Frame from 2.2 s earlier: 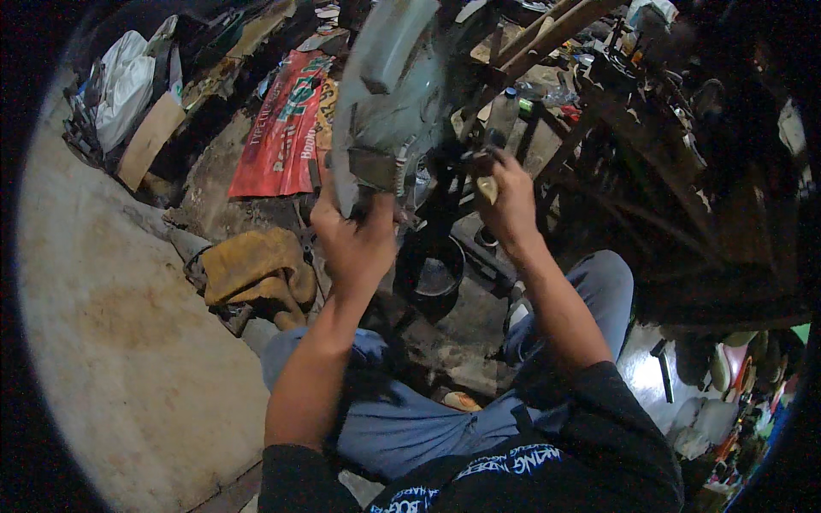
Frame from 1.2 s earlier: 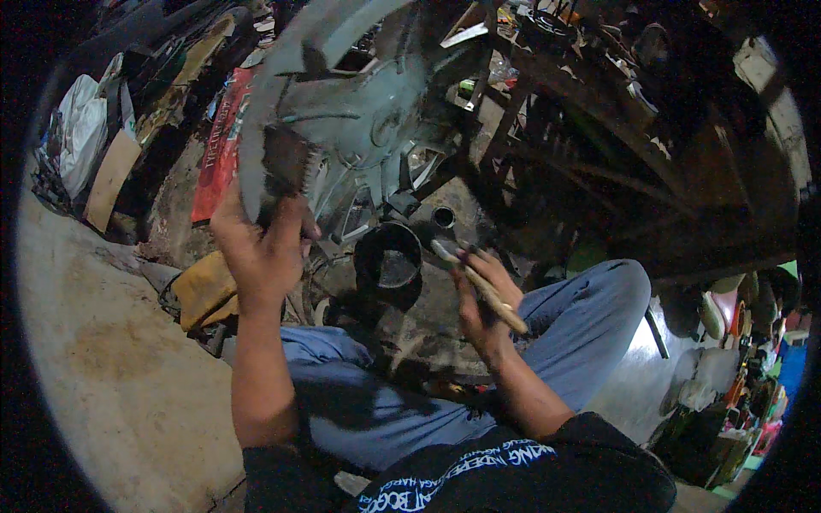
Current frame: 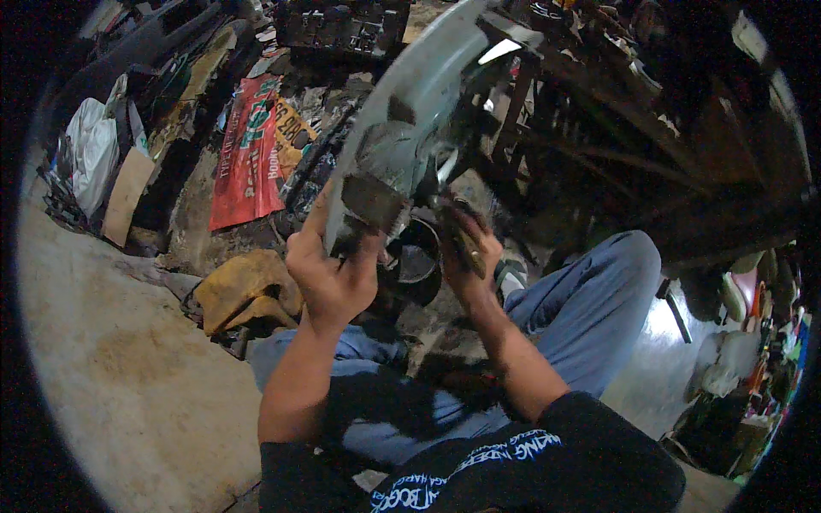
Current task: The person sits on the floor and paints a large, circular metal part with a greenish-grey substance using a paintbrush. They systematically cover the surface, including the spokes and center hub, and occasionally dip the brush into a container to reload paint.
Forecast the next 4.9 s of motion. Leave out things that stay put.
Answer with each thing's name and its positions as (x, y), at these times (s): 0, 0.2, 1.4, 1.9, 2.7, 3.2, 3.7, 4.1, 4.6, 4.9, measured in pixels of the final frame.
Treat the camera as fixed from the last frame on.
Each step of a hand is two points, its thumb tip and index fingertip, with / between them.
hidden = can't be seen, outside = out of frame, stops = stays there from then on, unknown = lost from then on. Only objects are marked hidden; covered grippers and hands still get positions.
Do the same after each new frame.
grey-green spoked wheel cover: (417, 122) (432, 129) (398, 122) (339, 105) (309, 117) (313, 127) (313, 128) (314, 119) (346, 147) (350, 146)
wooden-handled paintbrush: (462, 236) (448, 237) (498, 226) (521, 138) (458, 146) (429, 225) (446, 173) (466, 133) (451, 125) (459, 115)
left hand: (376, 225)/(343, 174) (388, 231)/(357, 178) (336, 211)/(313, 190) (232, 163)/(245, 176) (229, 165)/(246, 185) (236, 166)/(246, 180) (236, 164)/(246, 178) (233, 162)/(242, 175) (270, 170)/(267, 179) (279, 176)/(280, 188)
right hand: (446, 230)/(448, 217) (443, 232)/(442, 214) (487, 221)/(492, 209) (505, 135)/(506, 129) (428, 154)/(430, 148) (431, 228)/(398, 204) (439, 190)/(420, 164) (449, 140)/(445, 131) (459, 110)/(457, 128) (467, 101)/(461, 117)

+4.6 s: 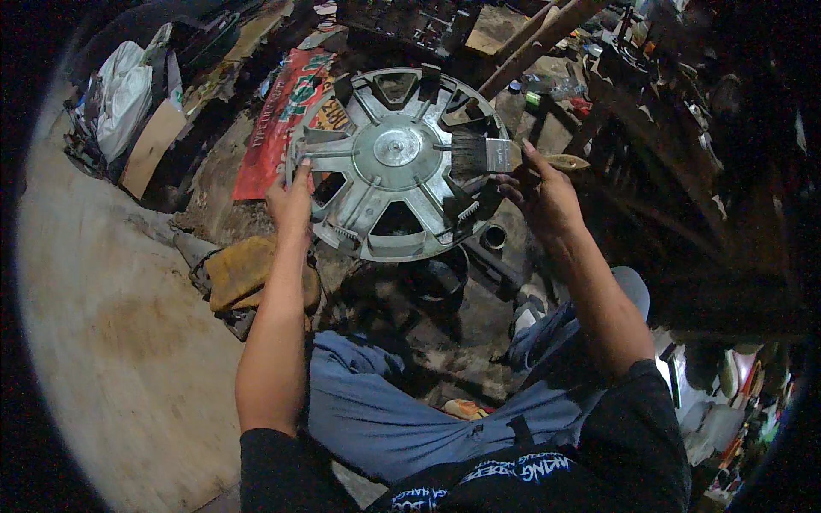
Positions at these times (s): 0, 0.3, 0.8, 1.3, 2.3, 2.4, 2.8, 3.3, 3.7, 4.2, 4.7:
grey-green spoked wheel cover: (396, 156) (401, 155) (409, 154) (411, 152) (418, 154) stops
wooden-handled paintbrush: (513, 156) (525, 149) (547, 135) (553, 129) (581, 192) (585, 205) (567, 232) (551, 233) (592, 229) (267, 95) (278, 109)
plastic bottle of green liquid: hidden hidden hidden hidden hidden hidden hidden (554, 245) (592, 215) (636, 149) (569, 140)
left hand: (308, 161)/(302, 169) (316, 170)/(314, 179) (349, 215)/(330, 228) (327, 190)/(317, 191) (524, 235)/(518, 187) (534, 247)/(531, 211) (557, 249)/(545, 236) (545, 251)/(538, 240) (581, 255)/(576, 233) (313, 122)/(309, 109) (307, 121)/(303, 125)
right hand: (526, 144)/(518, 161) (537, 137)/(525, 150) (561, 124)/(545, 133) (563, 117)/(549, 131) (556, 212)/(561, 203) (565, 232)/(566, 220) (602, 222)/(613, 202) (544, 253)/(550, 249) (577, 203)/(586, 195) (640, 141)/(638, 99) (542, 160)/(521, 112)

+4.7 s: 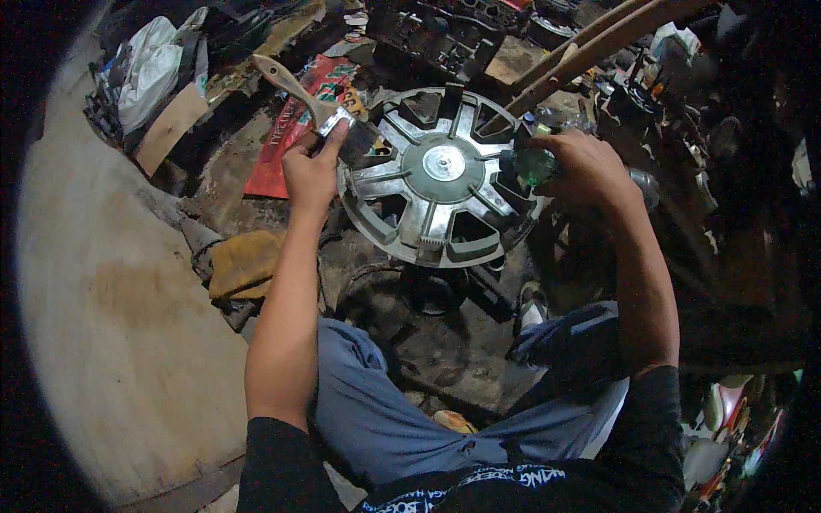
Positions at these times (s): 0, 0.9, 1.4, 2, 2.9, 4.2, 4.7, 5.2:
wooden-handled paintbrush: (318, 109) (310, 118) (301, 116) (304, 116) (309, 116) (312, 115) stops
plastic bottle of green liquid: (577, 173) (530, 165) (508, 168) (527, 161) (522, 153) (569, 161) (578, 181) (577, 197)
left hand: (345, 125)/(338, 129) (336, 134)/(323, 131) (330, 127)/(315, 134) (330, 129)/(318, 134) (335, 126)/(322, 132) (336, 126)/(321, 131) (340, 126)/(327, 128) (340, 126)/(327, 126)
right hand: (551, 190)/(537, 144) (498, 178)/(481, 146) (474, 166)/(457, 144) (496, 156)/(480, 134) (493, 135)/(483, 119) (543, 145)/(542, 122) (551, 156)/(544, 151) (545, 207)/(528, 171)

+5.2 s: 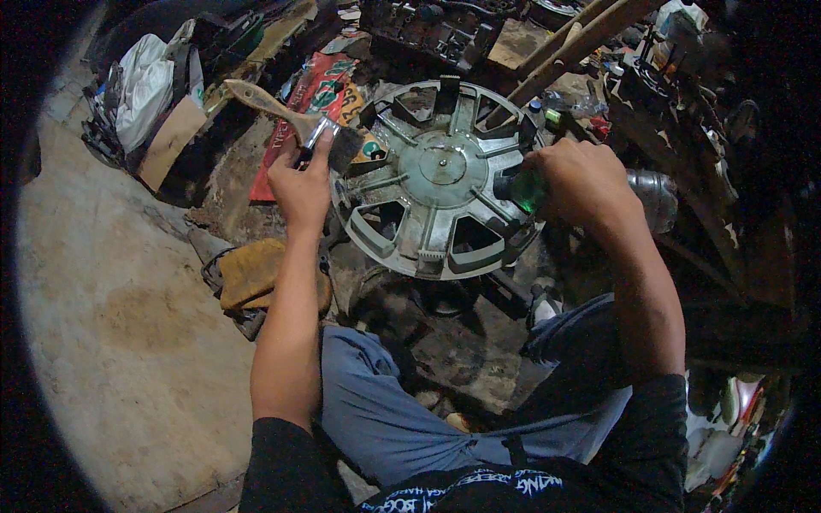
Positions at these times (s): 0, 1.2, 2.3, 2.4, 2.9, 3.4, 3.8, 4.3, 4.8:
wooden-handled paintbrush: (301, 122) (304, 121) (307, 120) (308, 118) (318, 111) (524, 172) (575, 253) (573, 243) (614, 214)
plastic bottle of green liquid: (590, 195) (579, 196) (633, 208) (642, 213) (607, 208) (599, 251) (581, 274) hidden hidden
left hand: (328, 134)/(317, 134) (332, 135)/(319, 135) (334, 132)/(322, 129) (334, 130)/(323, 128) (351, 128)/(334, 117) (548, 206)/(535, 186) (577, 276)/(571, 256) (581, 268)/(570, 249) (569, 254)/(576, 219)
right hand: (555, 207)/(535, 167) (549, 220)/(524, 192) (606, 225)/(590, 189) (616, 230)/(599, 190) (600, 225)/(597, 173) (585, 246)/(603, 233) (571, 274)/(578, 278) (586, 256)/(598, 257) (601, 250)/(597, 208)

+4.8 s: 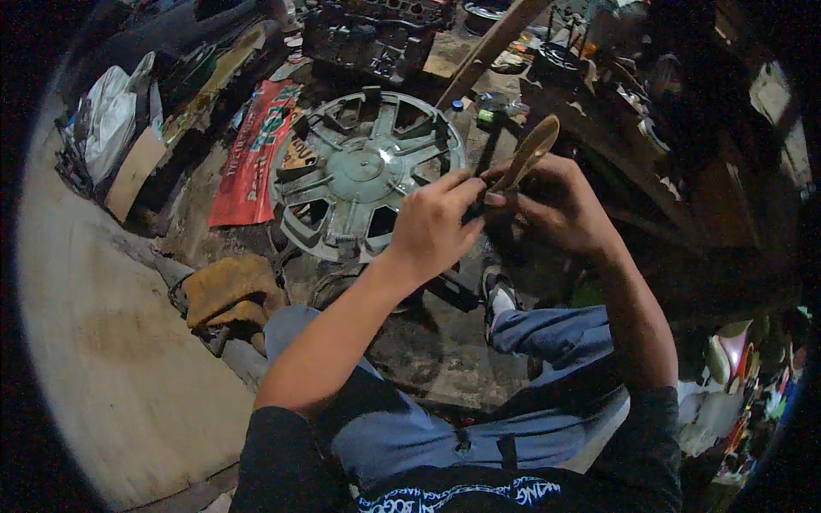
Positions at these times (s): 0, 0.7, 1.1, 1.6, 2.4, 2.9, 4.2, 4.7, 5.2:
grey-green spoked wheel cover: (366, 172) (366, 172) (367, 179) (372, 181) (371, 179) (372, 180) (375, 182) (375, 187) (376, 190)
wooden-handled paintbrush: (513, 174) (452, 142) (442, 150) (435, 172) (422, 169) (432, 172) (441, 195) (419, 209) (418, 222)
left hand: (479, 221)/(479, 187) (279, 169)/(256, 168) (287, 170)/(273, 168) (286, 171)/(278, 163) (285, 166)/(277, 160) (285, 171)/(275, 163) (295, 174)/(281, 160) (289, 170)/(284, 157) (295, 160)/(289, 154)
right hand: (501, 207)/(492, 170) (433, 157)/(436, 152) (420, 179)/(411, 167) (415, 189)/(410, 181) (409, 186)/(405, 181) (418, 193)/(417, 186) (430, 221)/(413, 206) (408, 238)/(392, 225) (411, 251)/(389, 240)

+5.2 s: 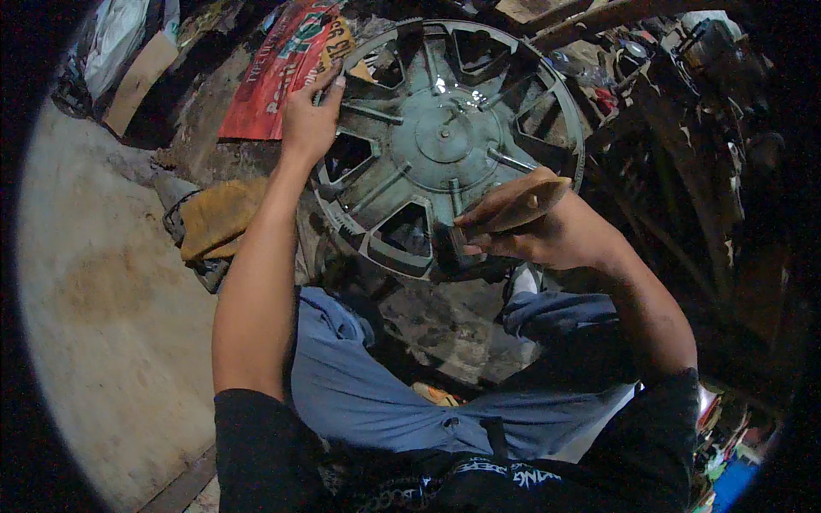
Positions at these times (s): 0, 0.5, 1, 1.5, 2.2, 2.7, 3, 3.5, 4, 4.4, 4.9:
wooden-handled paintbrush: (507, 215) (494, 207) (532, 151) (581, 105) (518, 116) (506, 208) (512, 166) (518, 163) (520, 179) (522, 212) (518, 210)
left hand: (343, 80)/(335, 69) (323, 66)/(336, 68) (325, 67)/(336, 64) (324, 56)/(332, 49) (330, 60)/(338, 56) (322, 70)/(325, 78) (327, 68)/(332, 81) (323, 63)/(328, 74) (323, 62)/(325, 72) (318, 65)/(319, 68) (316, 65)/(316, 75)
right hand: (489, 249)/(464, 228) (482, 229)/(466, 215) (501, 159)/(493, 135) (547, 102)/(541, 77) (490, 138)/(462, 104) (481, 229)/(467, 211) (481, 174)/(470, 155) (495, 183)/(484, 159) (503, 198)/(494, 177) (502, 243)/(489, 224) (497, 228)/(484, 210)

